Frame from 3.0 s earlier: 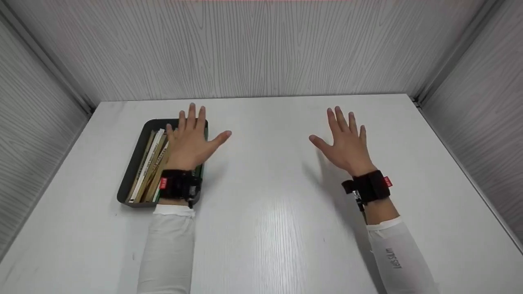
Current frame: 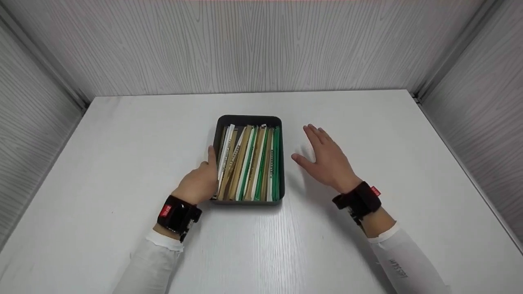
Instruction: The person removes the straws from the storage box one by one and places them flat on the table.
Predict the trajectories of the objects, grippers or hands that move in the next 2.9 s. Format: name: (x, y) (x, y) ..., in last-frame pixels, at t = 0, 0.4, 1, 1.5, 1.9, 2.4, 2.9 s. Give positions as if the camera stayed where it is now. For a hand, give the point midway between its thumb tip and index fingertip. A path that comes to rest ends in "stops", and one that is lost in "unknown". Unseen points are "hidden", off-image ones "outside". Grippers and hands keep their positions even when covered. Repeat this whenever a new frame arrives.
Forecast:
brown paper-wrapped straw: hidden hidden hidden hidden hidden (269, 155) (283, 135)
right hand: (295, 137) (269, 140) (263, 150) (263, 152) (261, 152) (264, 149) (280, 125)

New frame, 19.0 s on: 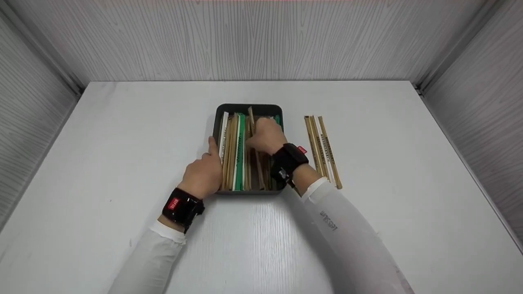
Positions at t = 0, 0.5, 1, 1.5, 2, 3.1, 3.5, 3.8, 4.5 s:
brown paper-wrapped straw: (257, 148) (275, 122) (324, 133) (336, 150) stops
right hand: (251, 137) (271, 101) (319, 112) (330, 132) (328, 134) (281, 115) (244, 126) (247, 139) (244, 141)

